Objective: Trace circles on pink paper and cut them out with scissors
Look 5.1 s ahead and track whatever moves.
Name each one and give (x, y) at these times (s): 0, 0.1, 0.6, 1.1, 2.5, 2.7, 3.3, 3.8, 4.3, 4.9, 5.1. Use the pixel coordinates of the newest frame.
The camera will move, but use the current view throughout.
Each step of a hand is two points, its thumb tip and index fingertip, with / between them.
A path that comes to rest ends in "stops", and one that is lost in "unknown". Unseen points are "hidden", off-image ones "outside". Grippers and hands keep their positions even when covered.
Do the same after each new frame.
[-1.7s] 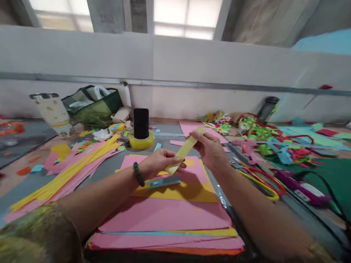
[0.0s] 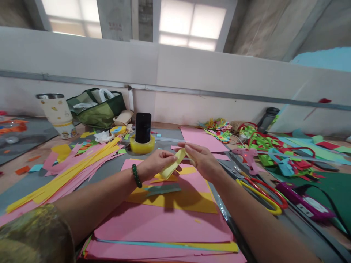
pale yellow paper strip: (174, 164) (175, 165) (182, 160) (184, 157) (184, 156) (180, 159) (179, 165) (181, 165) (180, 158) (179, 146) (180, 146)
left hand: (183, 157)/(182, 165) (185, 158)/(182, 167) (187, 160)/(182, 169) (188, 161)/(182, 166) (185, 159)/(184, 169) (185, 160)/(185, 169) (186, 157)/(182, 167) (189, 161)/(185, 168) (192, 166)/(188, 168) (176, 150)/(176, 152) (178, 150)/(177, 152)
right hand: (187, 144)/(178, 145) (183, 148)/(176, 147) (185, 149)/(185, 143) (182, 149)/(182, 145) (195, 136)/(179, 144) (194, 136)/(179, 146) (179, 152)/(177, 155) (177, 153)/(181, 152) (178, 151)/(182, 147) (185, 149)/(185, 145) (184, 153)/(185, 139)

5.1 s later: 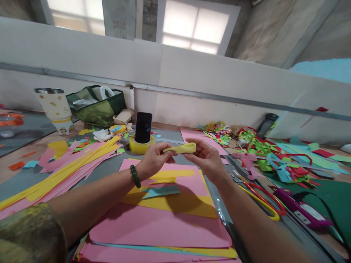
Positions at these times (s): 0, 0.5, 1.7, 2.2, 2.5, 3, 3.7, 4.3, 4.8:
pale yellow paper strip: (181, 148) (182, 149) (184, 148) (185, 149) (184, 149) (187, 152) (187, 151) (183, 162) (181, 151)
left hand: (179, 152)/(178, 154) (182, 153)/(179, 156) (180, 155)/(180, 158) (181, 156)/(176, 161) (180, 155)/(174, 161) (184, 156)/(178, 159) (183, 154)/(181, 156) (187, 157)/(185, 170) (185, 154)/(185, 160)
right hand: (185, 155)/(186, 141) (189, 149)/(189, 143) (191, 147)/(192, 142) (192, 148)/(191, 142) (194, 152)/(190, 141) (188, 153)/(190, 143) (188, 151)/(191, 142) (180, 162)/(180, 145) (188, 151)/(187, 142)

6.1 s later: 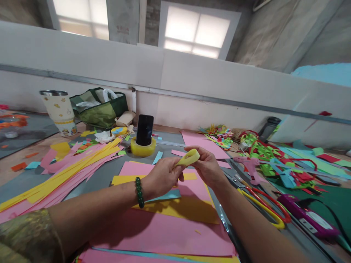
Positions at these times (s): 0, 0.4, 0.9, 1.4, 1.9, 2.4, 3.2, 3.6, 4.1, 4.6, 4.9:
left hand: (188, 164)/(184, 177) (183, 166)/(186, 173) (188, 168)/(184, 169) (187, 159)/(186, 165) (187, 158)/(187, 166) (185, 158)/(185, 166) (185, 157)/(185, 166) (181, 154)/(180, 166) (181, 155)/(180, 167) (175, 156)/(175, 160) (176, 157)/(177, 160)
right hand: (187, 158)/(186, 150) (190, 159)/(186, 148) (190, 157)/(190, 145) (192, 156)/(192, 145) (192, 156)/(192, 147) (194, 157)/(196, 154) (197, 150)/(197, 152) (194, 151)/(193, 154) (190, 155)/(189, 157) (192, 163)/(189, 142) (192, 159)/(188, 146)

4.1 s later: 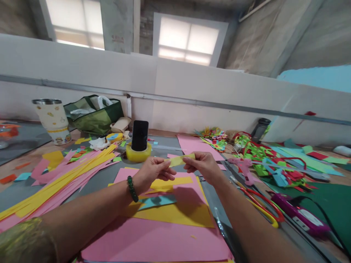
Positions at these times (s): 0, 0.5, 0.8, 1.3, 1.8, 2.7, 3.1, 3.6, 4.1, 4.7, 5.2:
pale yellow paper strip: (180, 160) (178, 158) (179, 159) (185, 160) (177, 164) (178, 173) (178, 171) (179, 165) (186, 155) (189, 153) (173, 179)
left hand: (174, 160)/(174, 171) (169, 160)/(169, 164) (170, 161)/(172, 165) (171, 157)/(178, 169) (181, 169)/(177, 176) (182, 169)/(176, 180) (183, 167)/(178, 178) (184, 177)/(182, 182) (186, 178)/(175, 182) (186, 175)/(172, 186) (181, 166)/(179, 176)
right hand: (183, 158)/(183, 161) (185, 167)/(183, 146) (185, 162)/(181, 150) (185, 151)/(178, 152) (181, 153)/(170, 157) (176, 164)/(177, 156) (174, 164)/(176, 157) (179, 158)/(183, 156) (184, 154)/(188, 153) (188, 152)/(191, 151) (175, 164)/(177, 163)

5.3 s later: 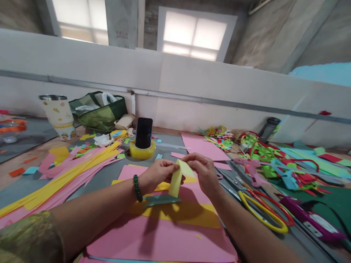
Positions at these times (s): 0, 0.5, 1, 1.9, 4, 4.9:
pale yellow paper strip: (179, 175) (175, 182) (175, 175) (176, 171) (180, 181) (183, 184)
scissors with red and yellow handles: (258, 202) (258, 202) (258, 202) (258, 202) (261, 192) outside
left hand: (187, 165)/(183, 174) (187, 168)/(182, 176) (183, 164)/(185, 175) (182, 166)/(182, 179) (185, 169)/(186, 183) (189, 172)/(197, 186)
right hand: (185, 160)/(183, 162) (180, 164)/(181, 162) (181, 161)/(184, 157) (182, 160)/(184, 158) (266, 202)/(264, 182) outside

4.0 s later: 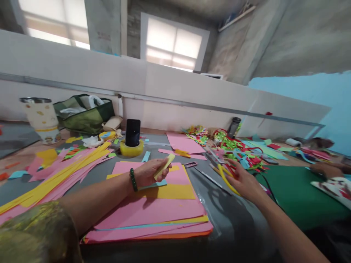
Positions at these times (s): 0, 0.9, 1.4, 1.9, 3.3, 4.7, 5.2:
pale yellow paper strip: (165, 166) (168, 167) (169, 169) (173, 175) (161, 160) (167, 163) (163, 163)
scissors with red and yellow handles: (223, 169) (214, 208) (214, 207) (211, 203) (184, 164) (187, 159) (200, 170)
left hand: (168, 157)/(170, 167) (171, 158)/(177, 167) (171, 159)/(179, 169) (178, 167)/(182, 180) (171, 155)/(169, 158) (165, 151)/(170, 153) (172, 159)/(172, 167)
right hand: (225, 175)/(224, 162) (251, 211)/(207, 217) (249, 212)/(204, 212) (241, 206)/(198, 212) (169, 170)/(177, 161) (179, 166)/(180, 157) (199, 169)/(188, 170)

